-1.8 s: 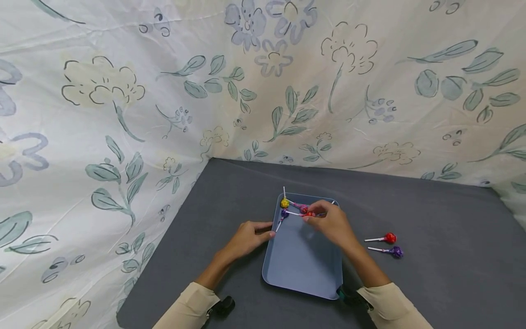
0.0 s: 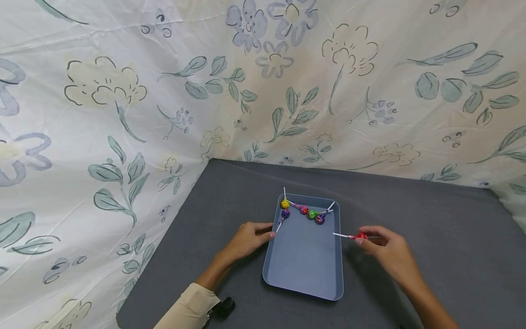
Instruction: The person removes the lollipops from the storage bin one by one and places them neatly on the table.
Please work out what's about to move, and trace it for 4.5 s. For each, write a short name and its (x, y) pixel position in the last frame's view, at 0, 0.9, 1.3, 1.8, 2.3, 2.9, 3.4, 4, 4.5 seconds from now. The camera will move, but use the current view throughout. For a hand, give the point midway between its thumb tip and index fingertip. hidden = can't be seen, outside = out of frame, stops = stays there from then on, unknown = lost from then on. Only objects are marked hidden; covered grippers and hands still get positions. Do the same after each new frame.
red lollipop: (354, 238) (371, 253) (380, 261) (393, 266) stops
right hand: (358, 235) (374, 252) (384, 258) (397, 263) (399, 265) (400, 261) (393, 251) (370, 240) (353, 229)

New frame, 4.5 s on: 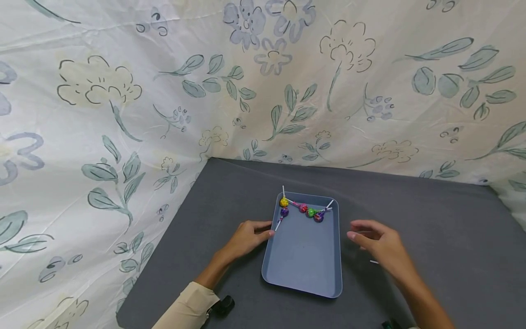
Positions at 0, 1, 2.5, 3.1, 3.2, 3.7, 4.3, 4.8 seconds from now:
right hand: (352, 228) (328, 212) (300, 207) (293, 209) (292, 209) (287, 211) (284, 215) (286, 216)

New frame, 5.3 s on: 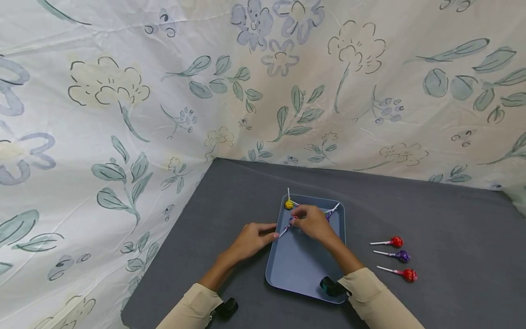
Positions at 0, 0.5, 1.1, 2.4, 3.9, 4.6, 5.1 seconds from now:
purple lollipop: (289, 226) (296, 221) (311, 222) (359, 247) (404, 276) (412, 280) (416, 279)
right hand: (294, 219) (302, 220) (316, 223) (361, 248) (403, 278) (410, 281) (412, 279)

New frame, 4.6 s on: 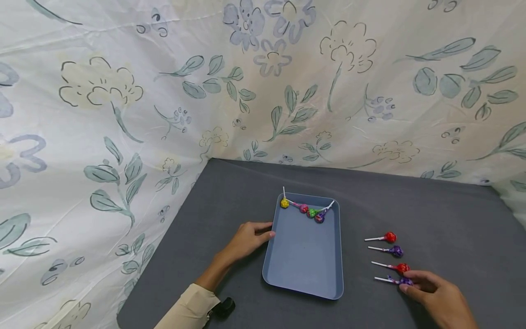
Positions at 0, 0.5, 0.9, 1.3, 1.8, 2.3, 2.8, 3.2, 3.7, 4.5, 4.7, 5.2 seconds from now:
right hand: (403, 281) (404, 279) (405, 273) (395, 258) (374, 239) (358, 227) (341, 218) (331, 213) (325, 207) (323, 208) (322, 210) (319, 213)

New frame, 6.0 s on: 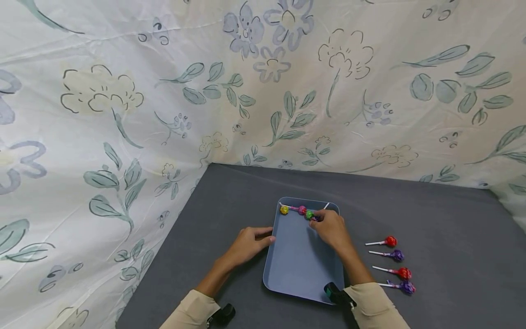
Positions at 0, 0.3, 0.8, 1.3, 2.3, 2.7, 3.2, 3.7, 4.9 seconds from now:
purple lollipop: (321, 213) (318, 212) (320, 212) (327, 214) (364, 225) (381, 228) (398, 236) (416, 239) (423, 243)
right hand: (314, 219) (312, 220) (317, 217) (331, 216) (369, 222) (386, 227) (407, 233) (425, 237) (437, 241)

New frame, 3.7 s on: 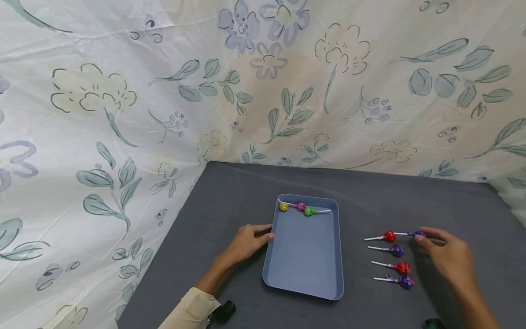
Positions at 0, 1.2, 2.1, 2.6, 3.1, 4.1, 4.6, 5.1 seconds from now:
right hand: (424, 232) (436, 236) (432, 228) (407, 221) (386, 216) (348, 205) (332, 200) (321, 202)

